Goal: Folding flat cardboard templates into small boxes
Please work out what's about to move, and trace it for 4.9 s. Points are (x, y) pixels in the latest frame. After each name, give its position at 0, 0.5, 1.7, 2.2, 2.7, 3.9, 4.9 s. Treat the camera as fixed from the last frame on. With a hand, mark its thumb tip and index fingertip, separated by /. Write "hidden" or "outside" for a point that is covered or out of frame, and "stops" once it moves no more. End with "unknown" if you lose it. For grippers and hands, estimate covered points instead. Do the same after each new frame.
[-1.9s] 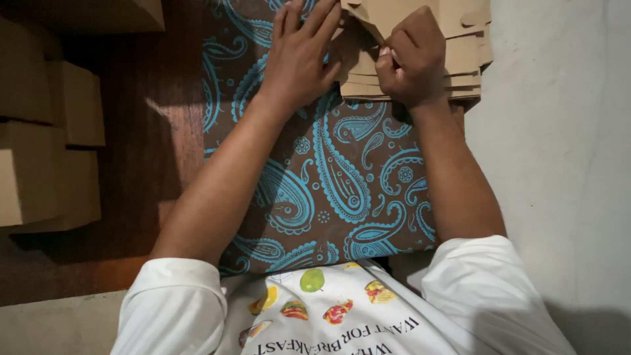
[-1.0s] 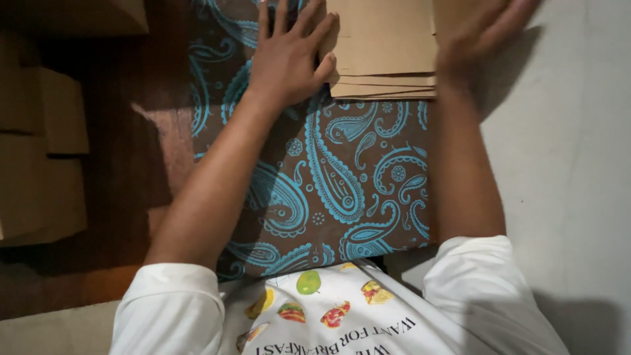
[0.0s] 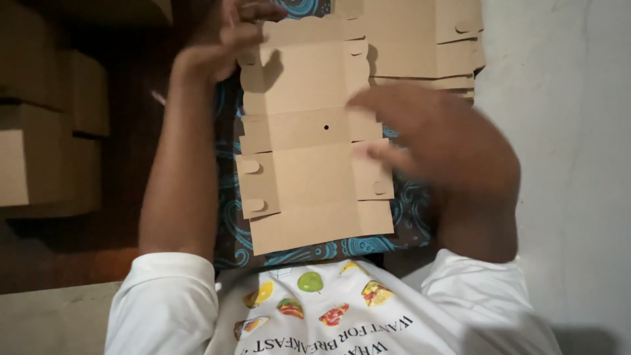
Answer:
flat brown cardboard box template: (311, 133) (285, 120) (279, 126) (280, 125) (279, 124) (273, 119) (271, 103)
left hand: (261, 36)/(275, 5) (228, 28)/outside (259, 60)/outside (242, 68)/(237, 53) (241, 76)/(238, 48) (218, 57)/(201, 16) (217, 52)/(233, 43)
right hand: (362, 150)/(353, 107) (332, 49)/(335, 4) (290, 57)/outside (289, 64)/(293, 19) (288, 65)/(292, 23) (332, 92)/(320, 22) (322, 39)/(303, 35)

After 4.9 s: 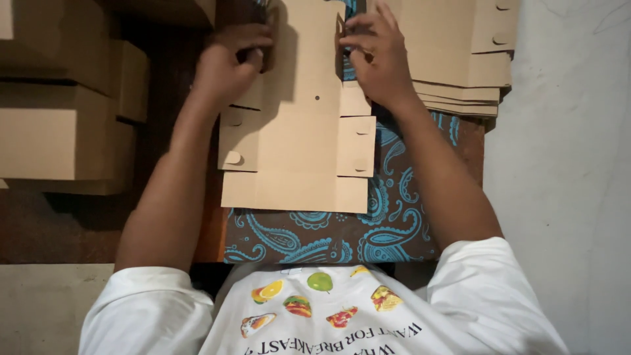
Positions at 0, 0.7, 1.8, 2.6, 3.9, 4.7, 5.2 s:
flat brown cardboard box template: (302, 105) (303, 96) (304, 95) (305, 95) (307, 95) (305, 97) (312, 66)
left hand: (256, 52)/(272, 44) (266, 67)/(278, 47) (236, 88)/(232, 55) (273, 110)/(279, 93) (266, 109)/(271, 97) (243, 106)/(245, 89) (266, 93)/(252, 71)
right hand: (357, 46)/(339, 42) (339, 63)/(336, 44) (369, 88)/(375, 73) (336, 122)/(335, 93) (338, 111)/(337, 98) (371, 122)/(370, 90) (371, 86)/(374, 80)

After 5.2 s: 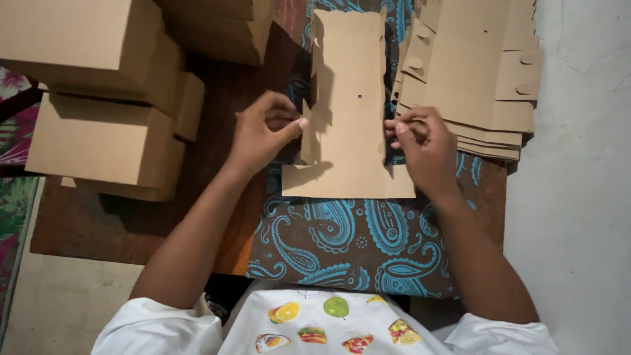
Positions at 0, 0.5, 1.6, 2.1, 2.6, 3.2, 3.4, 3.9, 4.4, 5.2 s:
flat brown cardboard box template: (346, 104) (347, 103) (347, 103) (348, 102) (349, 102) (346, 75) stops
left hand: (302, 124)/(292, 105) (320, 151)/(325, 147) (313, 152)/(316, 141) (304, 148)/(295, 124) (292, 174)/(295, 135) (301, 125)/(296, 111) (316, 144)/(320, 137) (313, 164)/(315, 154) (306, 163)/(310, 148) (290, 171)/(304, 140)
right hand: (398, 125)/(401, 119) (376, 150)/(367, 145) (379, 162)/(371, 151) (388, 165)/(394, 150) (400, 186)/(416, 162) (394, 145)/(396, 138) (385, 160)/(379, 146) (381, 172)/(376, 161) (380, 160)/(382, 159) (391, 176)/(393, 163)

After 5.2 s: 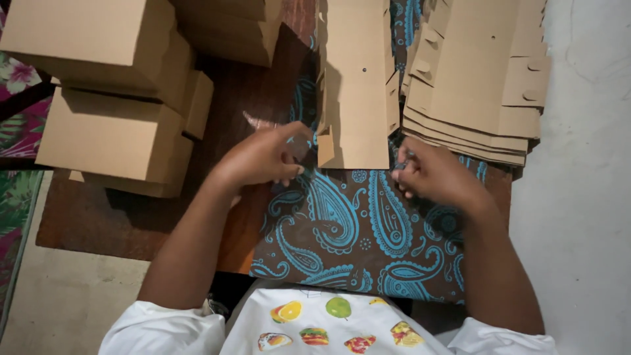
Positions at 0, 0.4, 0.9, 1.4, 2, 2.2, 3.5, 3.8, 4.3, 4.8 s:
flat brown cardboard box template: (355, 76) (355, 76) (356, 61) (356, 62) (358, 75) (366, 86) (341, 131) stops
left hand: (297, 171)/(311, 141) (295, 192)/(294, 194) (309, 147)/(321, 127) (330, 158)/(350, 125) (314, 149)/(299, 151) (315, 164)/(300, 167) (340, 116)/(339, 77) (338, 120)/(329, 65) (331, 89)/(325, 66) (338, 93)/(334, 44)
right hand: (396, 179)/(399, 166) (393, 207)/(384, 190) (377, 167)/(377, 126) (379, 145)/(382, 119) (393, 150)/(399, 137) (403, 172)/(401, 159) (335, 103)/(351, 63) (335, 106)/(348, 66) (344, 78)/(357, 67) (338, 87)/(352, 37)

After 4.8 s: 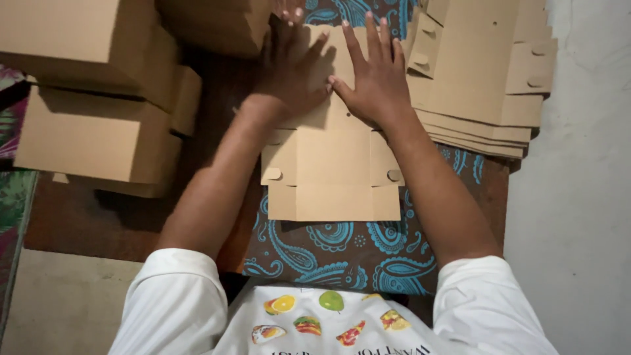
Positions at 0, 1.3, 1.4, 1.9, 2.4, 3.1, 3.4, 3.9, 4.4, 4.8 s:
flat brown cardboard box template: (333, 123) (330, 132) (331, 131) (330, 128) (318, 85) (316, 97) (323, 103) stops
left hand: (332, 84)/(326, 33) (329, 88)/(331, 57) (329, 89)/(322, 52) (348, 139)/(347, 125) (356, 132)/(321, 133) (346, 119)/(330, 135) (322, 82)/(328, 60) (331, 88)/(308, 52) (331, 91)/(329, 59) (333, 87)/(287, 42)
right hand: (331, 77)/(344, 24) (330, 86)/(329, 53) (335, 77)/(340, 50) (363, 52)/(354, 40) (361, 46)/(347, 36) (361, 122)/(346, 102) (326, 83)/(326, 55) (326, 84)/(368, 48) (328, 85)/(328, 49) (325, 82)/(368, 45)

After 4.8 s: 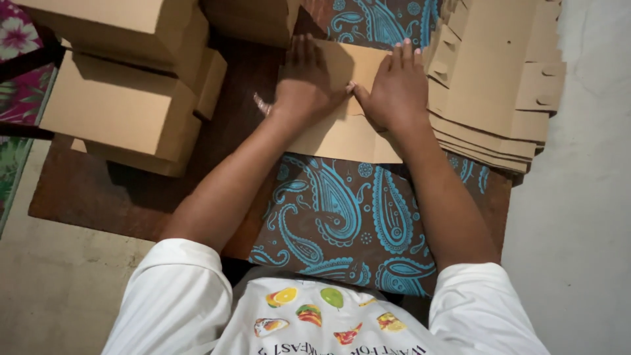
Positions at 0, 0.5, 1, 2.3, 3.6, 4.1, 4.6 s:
left hand: (355, 87)/(315, 39) (343, 77)/(333, 86) (341, 146)/(355, 111) (333, 101)/(337, 90) (338, 89)/(326, 77) (344, 198)/(330, 188) (349, 208)/(333, 196)
right hand: (349, 81)/(393, 50) (365, 138)/(350, 66) (389, 60)/(376, 52) (362, 111)/(350, 77) (350, 160)/(340, 86) (364, 151)/(339, 75) (376, 159)/(312, 102)

